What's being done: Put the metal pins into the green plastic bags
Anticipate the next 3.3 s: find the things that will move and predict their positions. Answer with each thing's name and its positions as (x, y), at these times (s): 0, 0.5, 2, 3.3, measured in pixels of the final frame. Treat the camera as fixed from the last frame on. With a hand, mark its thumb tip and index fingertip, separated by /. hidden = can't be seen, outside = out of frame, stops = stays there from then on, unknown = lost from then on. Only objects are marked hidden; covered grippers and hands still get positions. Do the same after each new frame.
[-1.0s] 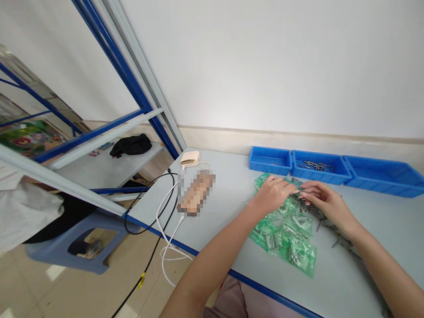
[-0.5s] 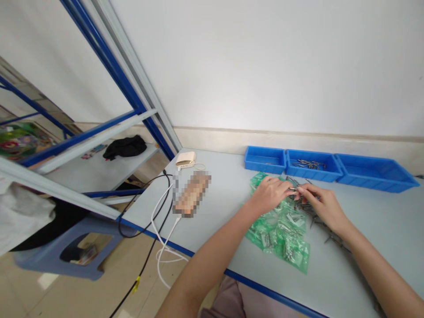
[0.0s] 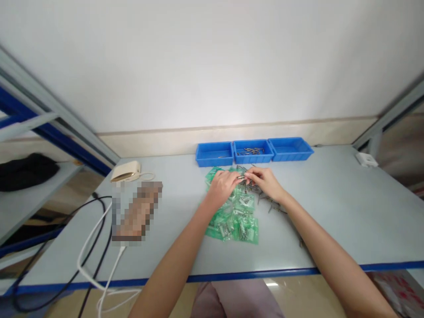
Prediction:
right hand: (244, 175)/(245, 182) (242, 179)/(243, 182) (277, 204)/(276, 204) (250, 180)/(251, 183)

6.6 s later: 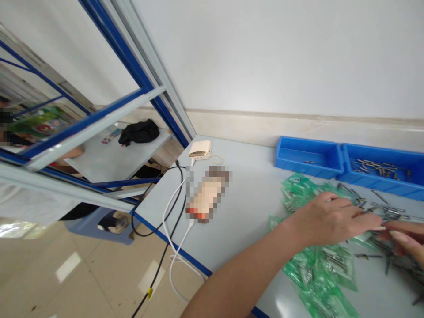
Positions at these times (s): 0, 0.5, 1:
left hand: (366, 223)/(368, 222) (373, 227)/(364, 223) (372, 230)/(363, 222)

